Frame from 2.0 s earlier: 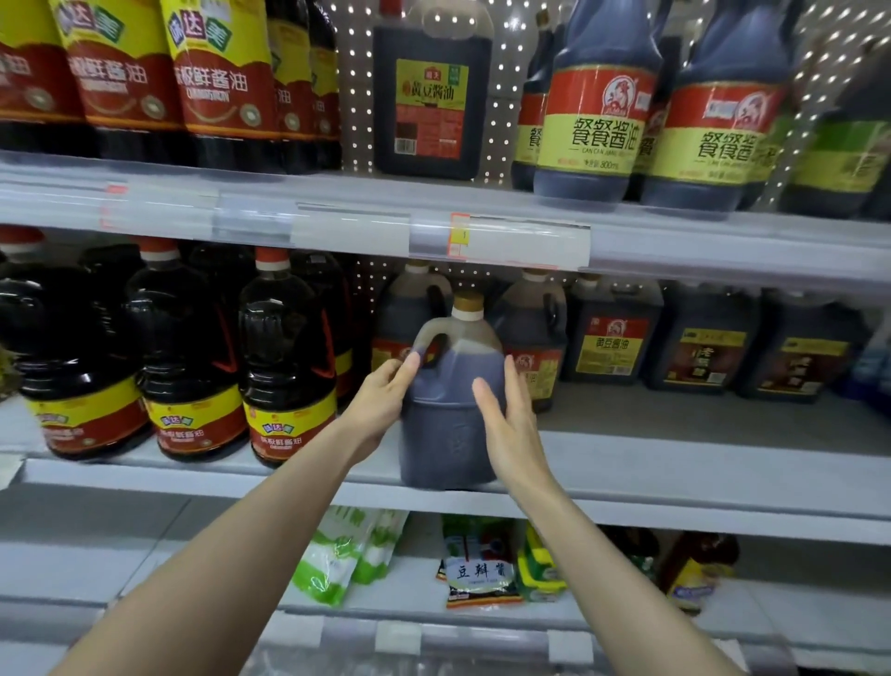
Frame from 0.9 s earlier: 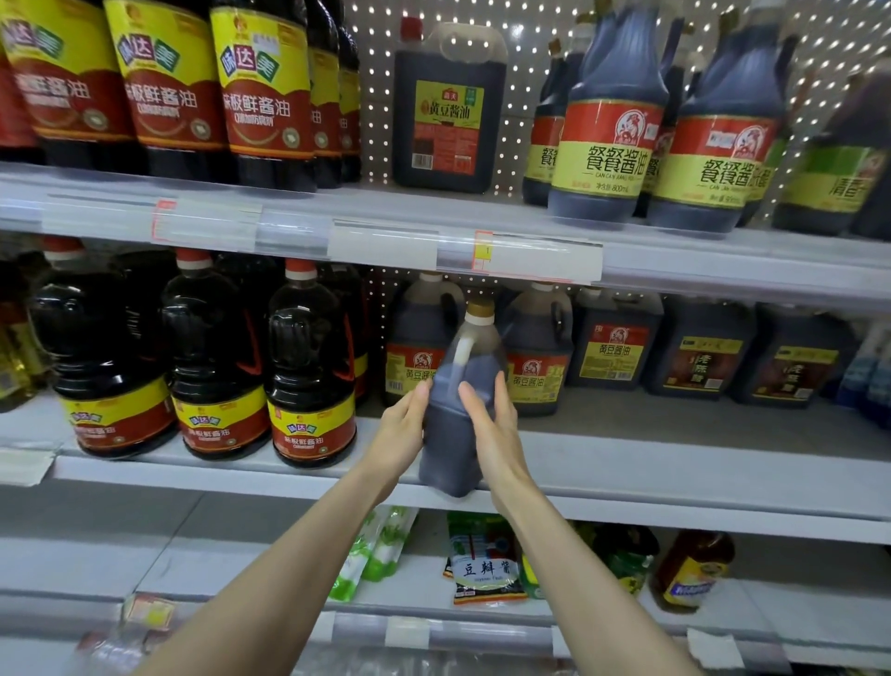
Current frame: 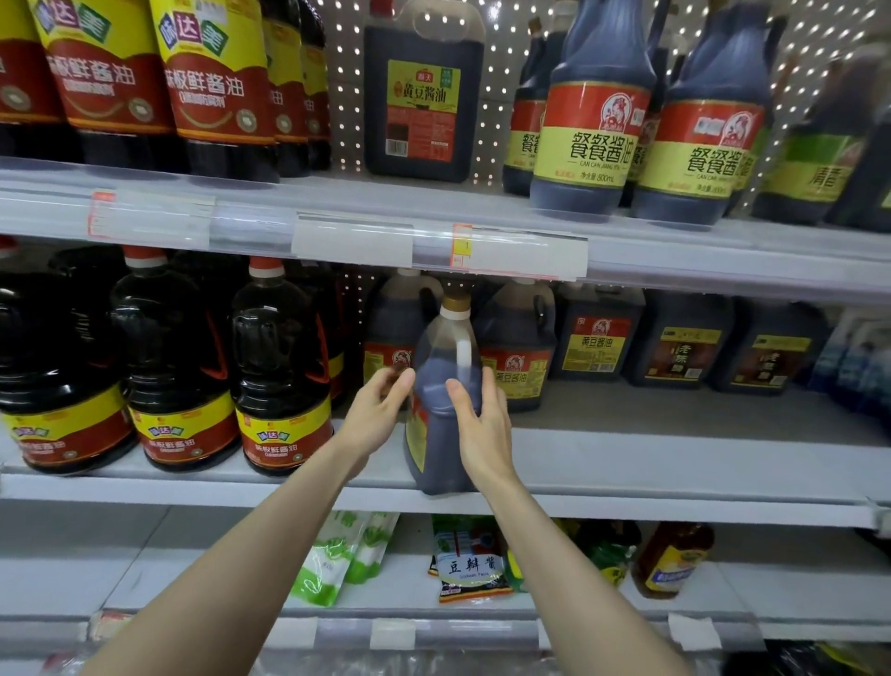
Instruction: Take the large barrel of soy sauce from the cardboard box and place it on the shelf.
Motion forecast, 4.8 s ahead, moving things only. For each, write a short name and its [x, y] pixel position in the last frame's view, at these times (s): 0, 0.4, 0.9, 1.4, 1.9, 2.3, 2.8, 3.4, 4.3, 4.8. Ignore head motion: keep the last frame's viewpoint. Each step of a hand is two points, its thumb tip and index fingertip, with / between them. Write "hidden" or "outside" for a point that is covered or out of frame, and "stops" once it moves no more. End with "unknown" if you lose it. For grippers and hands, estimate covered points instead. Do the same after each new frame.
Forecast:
gold-capped soy sauce jug: [443, 404] [443, 403] [442, 402] [439, 399] [410, 391] [399, 384] stops
left hand: [413, 371]/[416, 372] [434, 359]/[423, 369] [441, 386]/[396, 374] [427, 393]/[392, 370] [401, 385]/[362, 366] [391, 379]/[357, 364] [387, 421]/[367, 396] [385, 426]/[365, 402] [384, 427]/[361, 406] [372, 447]/[356, 418]
right hand: [454, 376]/[487, 358] [465, 376]/[487, 360] [480, 362]/[482, 365] [471, 393]/[495, 372] [448, 384]/[466, 372] [438, 377]/[441, 368] [430, 409]/[441, 391] [434, 411]/[442, 387] [436, 410]/[442, 390] [425, 422]/[438, 400]

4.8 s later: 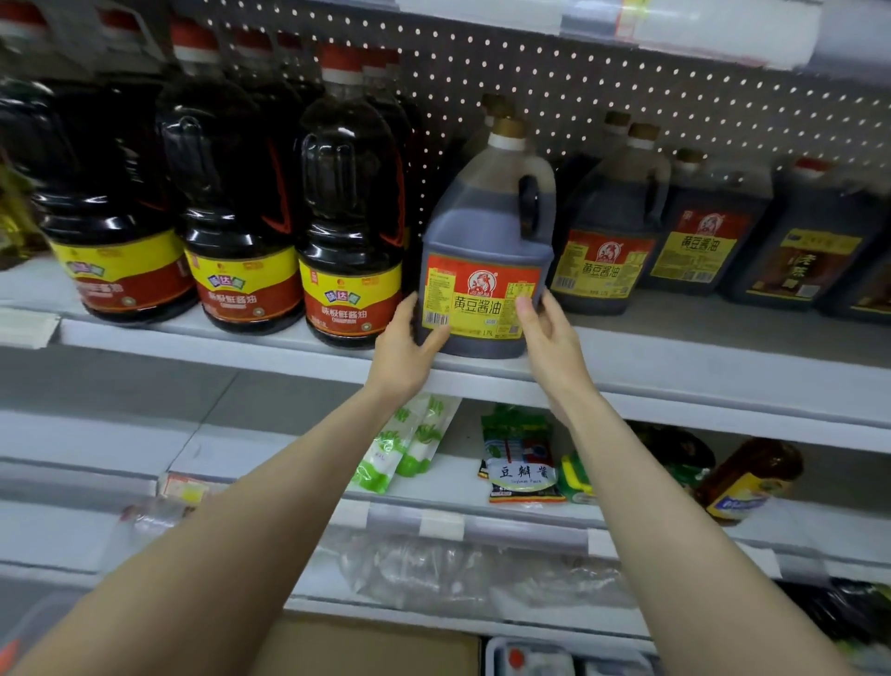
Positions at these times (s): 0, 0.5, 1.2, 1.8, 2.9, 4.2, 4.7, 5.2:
gold-capped soy sauce jug: hidden outside outside outside outside [434, 481] [708, 363] [702, 290]
left hand: [449, 323]/[428, 294] [343, 472]/[340, 443] outside outside outside [443, 304]/[446, 353] [704, 220]/[669, 270] [673, 200]/[673, 237]
right hand: [515, 296]/[525, 280] [410, 445]/[426, 421] outside outside outside [522, 292]/[491, 344] [789, 207]/[738, 264] [723, 186]/[699, 201]

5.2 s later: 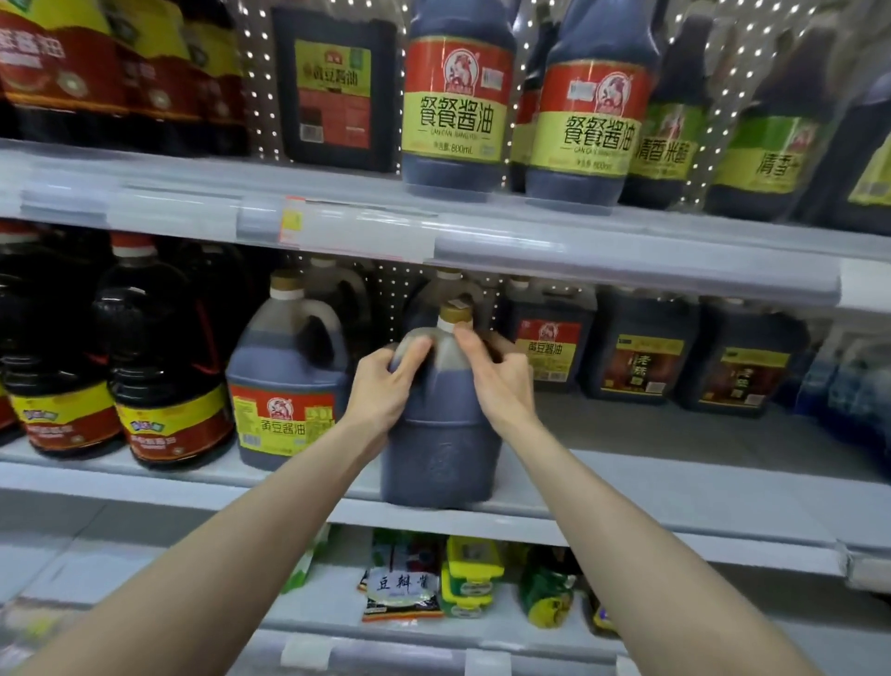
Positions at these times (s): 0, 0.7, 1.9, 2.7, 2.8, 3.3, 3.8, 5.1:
gold-capped soy sauce jug: [441, 418] [434, 421] [415, 425] [427, 418] [427, 416] [428, 411] [420, 404] [430, 403]
left hand: [424, 337]/[422, 369] [402, 357]/[414, 365] [386, 404]/[392, 384] [395, 394]/[394, 380] [404, 385]/[391, 369] [414, 374]/[392, 352] [407, 391]/[361, 365] [416, 439]/[400, 405]
right hand: [456, 327]/[458, 334] [470, 378]/[490, 356] [426, 394]/[465, 374] [435, 389]/[471, 369] [433, 385]/[467, 369] [452, 386]/[463, 370] [474, 379]/[472, 377] [465, 421]/[469, 401]

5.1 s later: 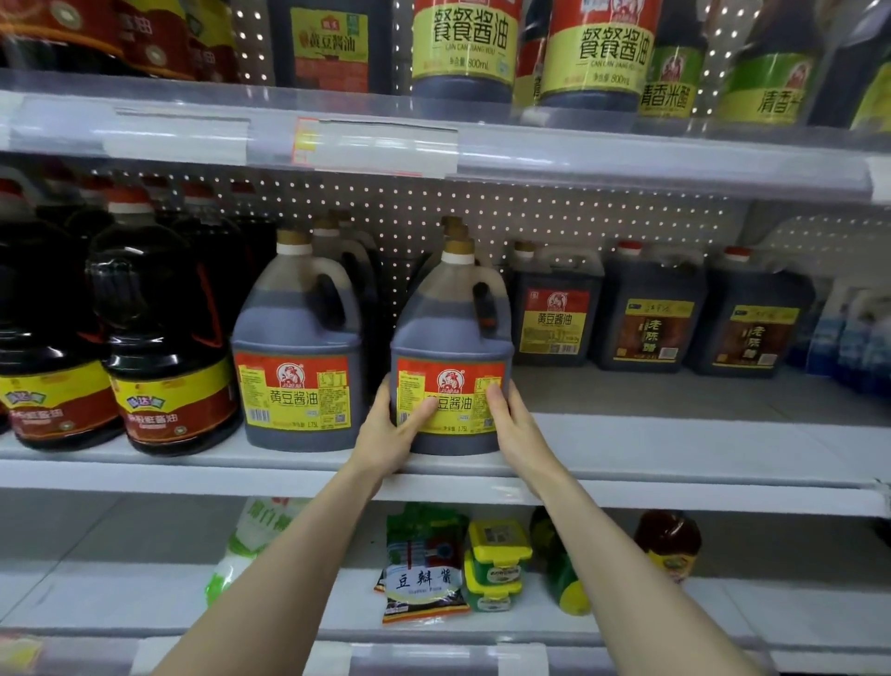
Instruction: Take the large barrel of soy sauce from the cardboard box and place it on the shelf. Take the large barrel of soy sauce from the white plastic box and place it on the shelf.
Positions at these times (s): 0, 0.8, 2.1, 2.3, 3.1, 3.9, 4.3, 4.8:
gold-capped soy sauce jug: [451, 360] [451, 356] [449, 382] stops
left hand: [439, 398]/[416, 372] [439, 398]/[407, 369] [418, 507]/[403, 493] [445, 576]/[429, 561] outside outside outside outside
right hand: [488, 378]/[487, 365] [490, 380]/[489, 367] [505, 480]/[520, 465] [539, 559]/[547, 543] outside outside outside outside

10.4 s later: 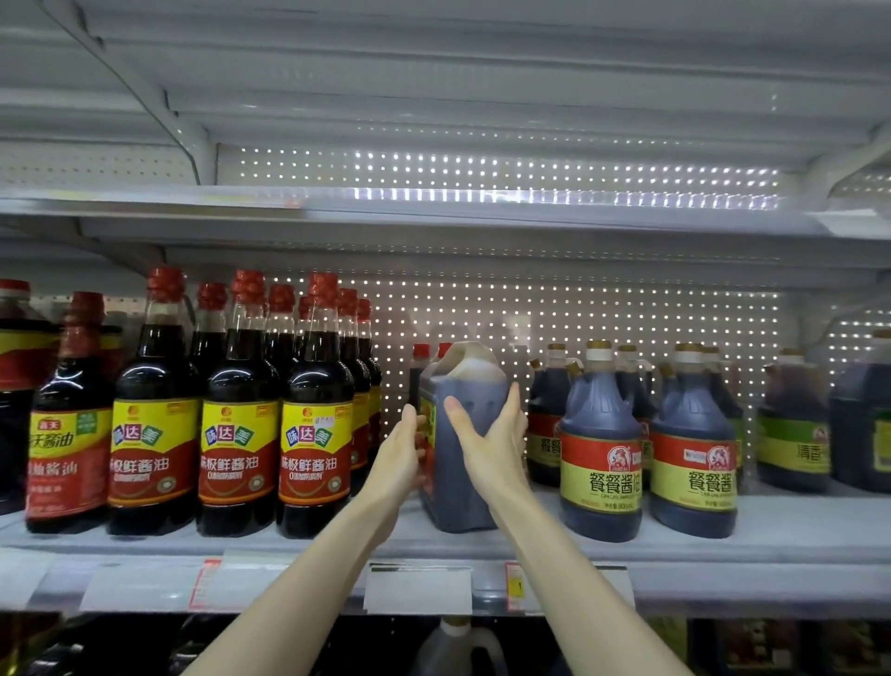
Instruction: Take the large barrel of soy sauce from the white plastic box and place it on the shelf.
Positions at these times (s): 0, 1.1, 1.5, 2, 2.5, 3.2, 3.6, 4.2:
red-capped square soy sauce jug: [462, 440] [466, 438] [465, 434] [461, 429] [457, 425] [458, 423] [458, 424] [454, 439]
left hand: [411, 405]/[435, 411] [426, 397]/[416, 404] [429, 403]/[397, 403] [430, 407]/[399, 401] [429, 407]/[400, 401] [430, 410]/[402, 403] [422, 414]/[401, 411] [441, 468]/[422, 445]
right hand: [449, 396]/[514, 377] [469, 416]/[502, 390] [495, 410]/[517, 398] [504, 409]/[498, 411] [503, 406]/[504, 400] [506, 407]/[509, 399] [499, 417]/[505, 405] [520, 463]/[532, 446]

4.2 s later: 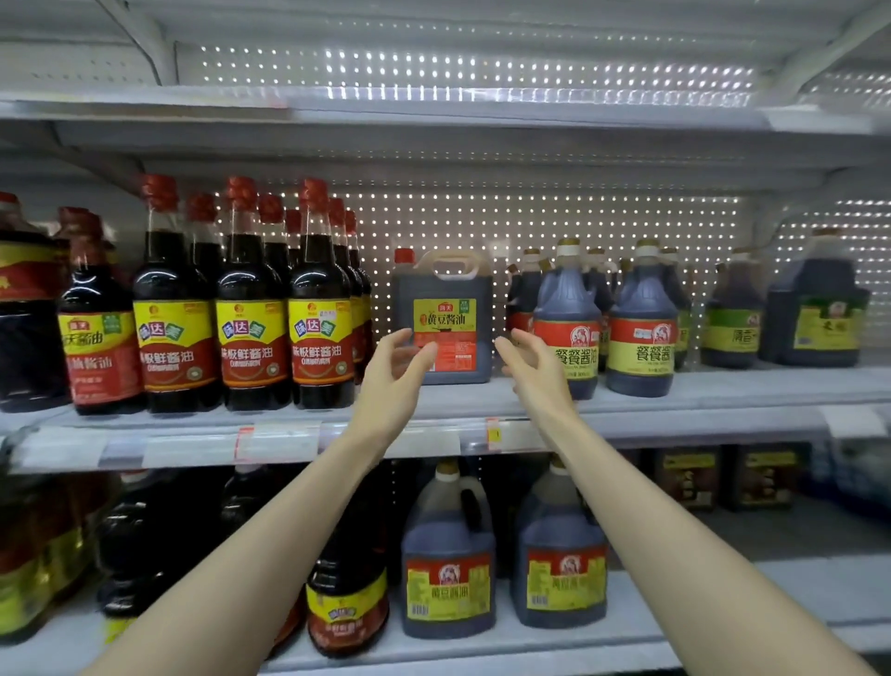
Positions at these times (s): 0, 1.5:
left hand: [433, 341]/[415, 327] outside
right hand: [498, 339]/[509, 329] outside

